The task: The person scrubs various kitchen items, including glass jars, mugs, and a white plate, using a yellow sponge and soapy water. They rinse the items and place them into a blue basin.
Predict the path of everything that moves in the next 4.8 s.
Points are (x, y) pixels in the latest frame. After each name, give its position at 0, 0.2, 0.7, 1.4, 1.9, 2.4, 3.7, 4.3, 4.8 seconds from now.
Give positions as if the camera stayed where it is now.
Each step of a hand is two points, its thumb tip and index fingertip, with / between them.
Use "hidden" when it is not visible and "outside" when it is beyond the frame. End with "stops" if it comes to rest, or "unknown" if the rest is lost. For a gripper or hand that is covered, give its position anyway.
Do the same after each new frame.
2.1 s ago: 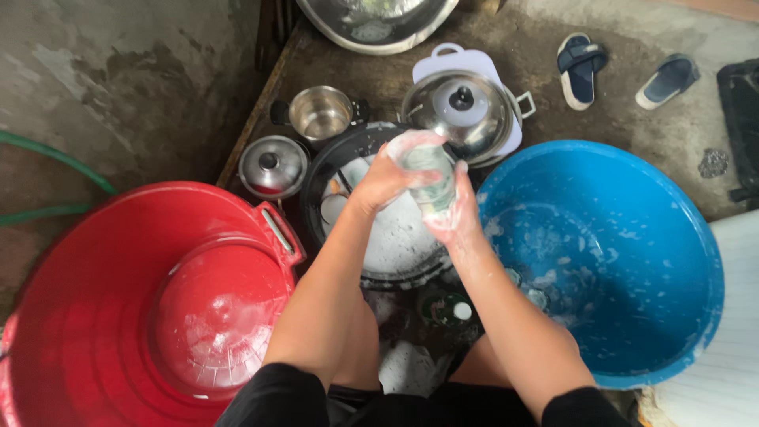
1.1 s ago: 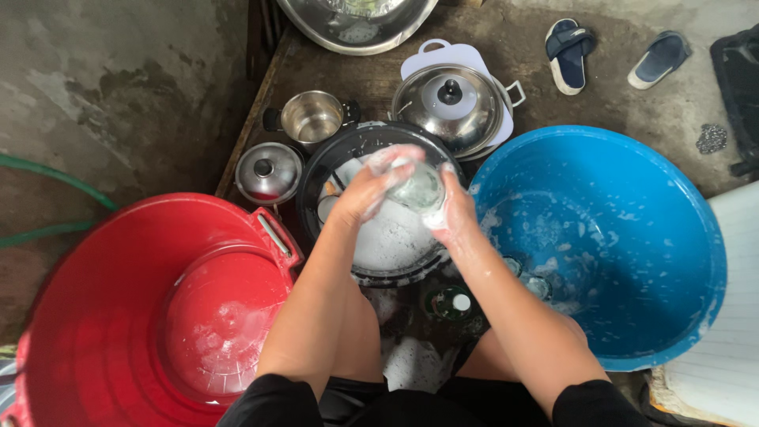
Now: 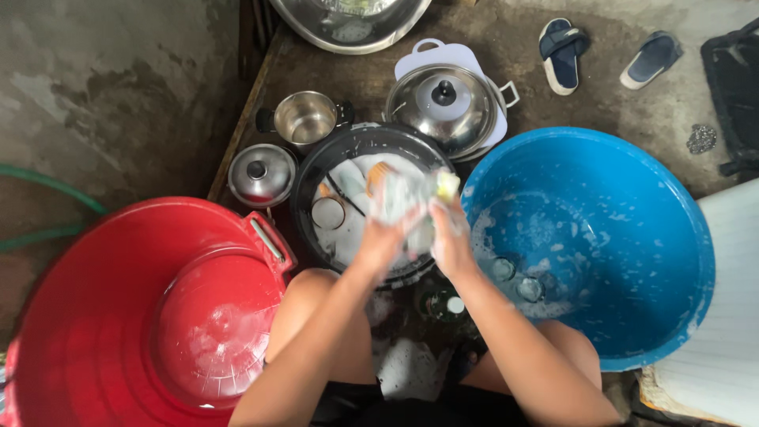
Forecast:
clear glass jar: (409, 211) (424, 246) (445, 256) (470, 255) (446, 233) (438, 248) (466, 253) (452, 241) (442, 247)
yellow sponge: (446, 185) (451, 215) (459, 217) (453, 218) (455, 208) (442, 227) (463, 210) (450, 212) (453, 208)
left hand: (416, 213)/(392, 183) (422, 231)/(433, 229) (450, 267)/(455, 253) (461, 237)/(466, 222) (455, 216)/(456, 209) (451, 236)/(458, 229) (454, 266)/(447, 236) (452, 258)/(445, 238) (427, 230)/(440, 231)
right hand: (432, 203)/(423, 188) (450, 219)/(440, 207) (445, 222)/(447, 212) (440, 225)/(445, 215) (445, 218)/(433, 203) (432, 219)/(441, 222) (442, 214)/(445, 205) (435, 203)/(444, 212) (447, 207)/(452, 196)

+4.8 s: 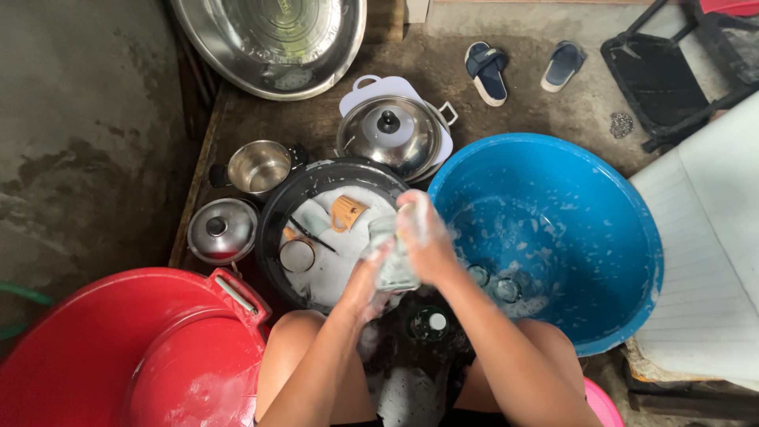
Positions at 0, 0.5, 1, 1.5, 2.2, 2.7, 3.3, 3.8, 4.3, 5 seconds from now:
clear glass jar: (393, 254) (366, 236) (381, 246) (401, 248) (515, 250) (461, 255) (454, 249) stops
yellow sponge: (409, 217) (381, 226) (394, 223) (431, 228) (521, 295) (513, 278) (360, 262) (358, 270) (361, 246) (395, 239)
orange ribbed mug: (296, 254) (296, 254) (296, 254) (296, 254) (296, 254) (296, 254) (272, 245) (301, 255) (329, 229) (360, 216)
left hand: (390, 242)/(403, 241) (360, 229)/(376, 221) (410, 274)/(366, 222) (417, 270)/(406, 223) (504, 269)/(503, 236) (472, 260)/(468, 251) (294, 255)/(296, 240) (304, 248)/(293, 246) (361, 232)/(334, 223) (389, 230)/(383, 226)
right hand: (403, 217)/(407, 206) (380, 225)/(381, 218) (387, 215)/(393, 217) (412, 244)/(409, 229) (515, 261)/(510, 265) (499, 286)/(508, 274) (365, 277)/(353, 246) (355, 287)/(358, 256) (357, 257)/(365, 221) (384, 216)/(365, 212)

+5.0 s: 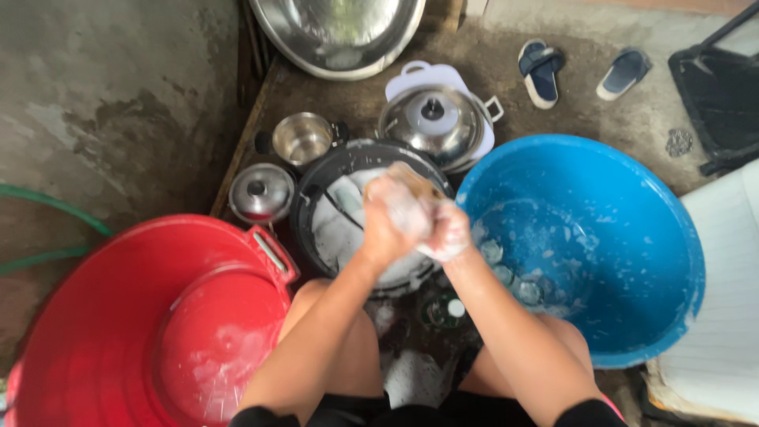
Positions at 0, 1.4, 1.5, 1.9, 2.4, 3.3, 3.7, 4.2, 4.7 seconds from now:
yellow sponge: (434, 228) (427, 227) (420, 231) (425, 240) (431, 250) (454, 190) (416, 205) (435, 254) (451, 217)
orange ribbed mug: (413, 196) (399, 230) (399, 232) (423, 222) (409, 224) (384, 201) (399, 202) (411, 215) (421, 194)
left hand: (433, 217)/(426, 212) (388, 205)/(403, 211) (394, 207)/(398, 196) (418, 235)/(421, 197) (402, 209)/(405, 195) (369, 207)/(382, 212) (390, 210)/(395, 224) (384, 220)/(398, 213) (406, 225)/(391, 195)
right hand: (426, 204)/(408, 197) (420, 232)/(412, 218) (406, 258)/(397, 238) (441, 216)/(423, 205) (401, 263)/(397, 239) (437, 196)/(446, 188) (407, 196)/(410, 166) (435, 208)/(421, 172) (441, 211)/(445, 205)

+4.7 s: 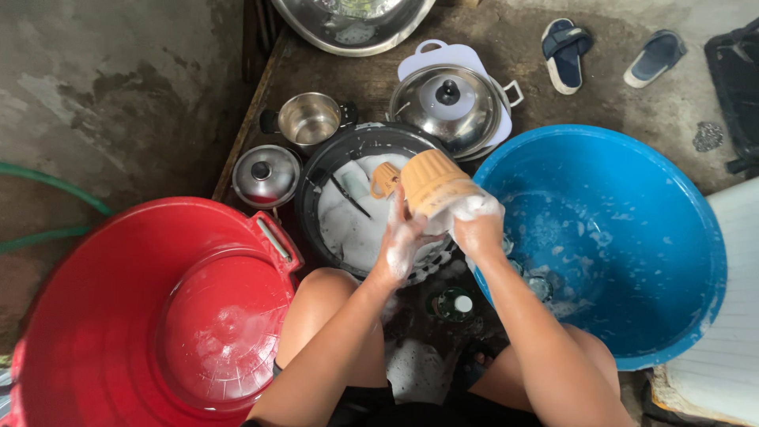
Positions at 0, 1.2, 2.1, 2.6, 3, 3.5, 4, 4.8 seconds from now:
yellow sponge: (463, 210) (418, 217) (433, 230) (437, 236) (441, 241) hidden hidden hidden
orange ribbed mug: (436, 187) (407, 197) (406, 222) (444, 224) (422, 223) (452, 230) (433, 222) (442, 234)
left hand: (417, 218)/(402, 184) (420, 231)/(372, 182) (385, 191)/(394, 190) (444, 220)/(441, 204) (399, 197)/(416, 206) (445, 248)/(449, 202) (433, 213)/(419, 198) (438, 236)/(438, 215)
right hand: (453, 203)/(457, 198) (413, 229)/(419, 195) (412, 257)/(426, 236) (462, 210)/(431, 196) (426, 242)/(419, 230) (473, 202)/(448, 202) (426, 242)/(423, 210) (453, 238)/(425, 216)

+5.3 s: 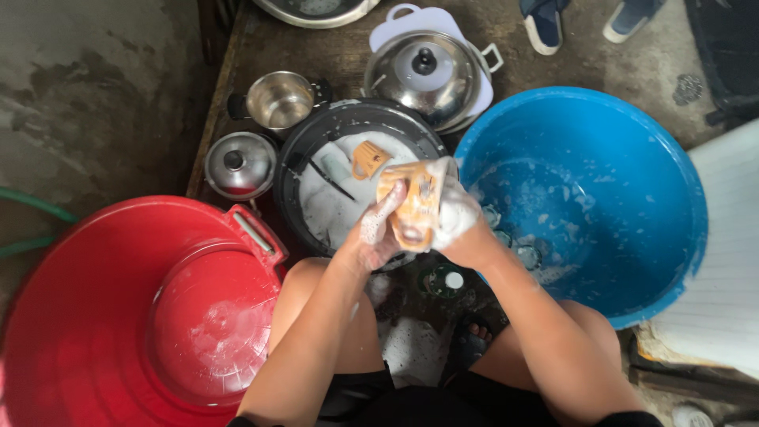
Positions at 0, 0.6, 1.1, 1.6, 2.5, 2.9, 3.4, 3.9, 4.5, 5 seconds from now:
yellow sponge: (448, 211) (473, 195) (403, 186) (451, 188) (430, 193) (416, 208) (397, 228) (455, 169) (641, 226) (613, 269)
orange ribbed mug: (413, 202) (432, 195) (423, 185) (417, 201) (425, 184) (426, 185) (410, 186) (426, 208) (578, 242) (585, 287)
left hand: (401, 185)/(420, 182) (450, 228)/(429, 200) (418, 203)/(415, 189) (380, 183)/(426, 192) (415, 176)/(405, 152) (424, 186)/(425, 163) (387, 170)/(396, 153) (409, 181)/(437, 180) (539, 231)/(536, 220) (584, 270)/(575, 257)
right hand: (412, 223)/(404, 204) (469, 163)/(453, 169) (400, 216)/(397, 192) (443, 212)/(464, 199) (418, 209)/(410, 202) (430, 216)/(425, 192) (414, 237)/(390, 208) (452, 174)/(438, 156) (610, 244)/(613, 213) (585, 274)/(616, 259)

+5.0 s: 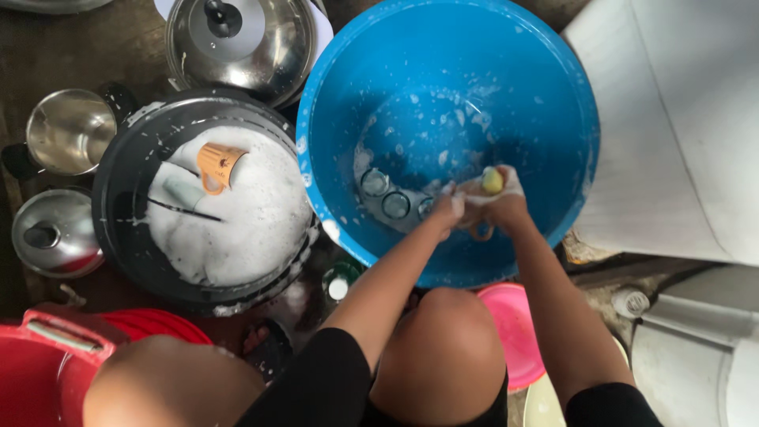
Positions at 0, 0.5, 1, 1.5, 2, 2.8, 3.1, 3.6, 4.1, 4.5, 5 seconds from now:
yellow sponge: (492, 180) (469, 187) (491, 170) (441, 167) (351, 135) (283, 168) (265, 212) (212, 133) (228, 182) (131, 189) hidden
orange ribbed mug: (476, 208) (471, 210) (470, 188) (421, 160) (380, 163) stops
orange ribbed mug: (218, 164) (218, 164) (218, 164) (218, 164) (218, 164) (218, 164) (218, 164) (226, 181) (124, 182) (124, 213) (159, 175)
left hand: (470, 190)/(462, 179) (480, 187)/(472, 190) (468, 156)/(470, 163) (419, 138)/(421, 142) (357, 200)/(358, 193) (246, 244)/(243, 224) (231, 191)/(223, 176) (228, 181)/(225, 175) (148, 216)/(147, 213) (91, 212)/(105, 208) (173, 172)/(162, 171)
right hand: (468, 197)/(493, 167) (462, 212)/(468, 184) (479, 168)/(496, 159) (431, 172)/(436, 165) (337, 144)/(344, 131) (273, 191)/(269, 168) (274, 231)/(270, 217) (190, 137)/(199, 141) (218, 189)/(222, 160) (151, 201)/(129, 169) (150, 209)/(138, 172)

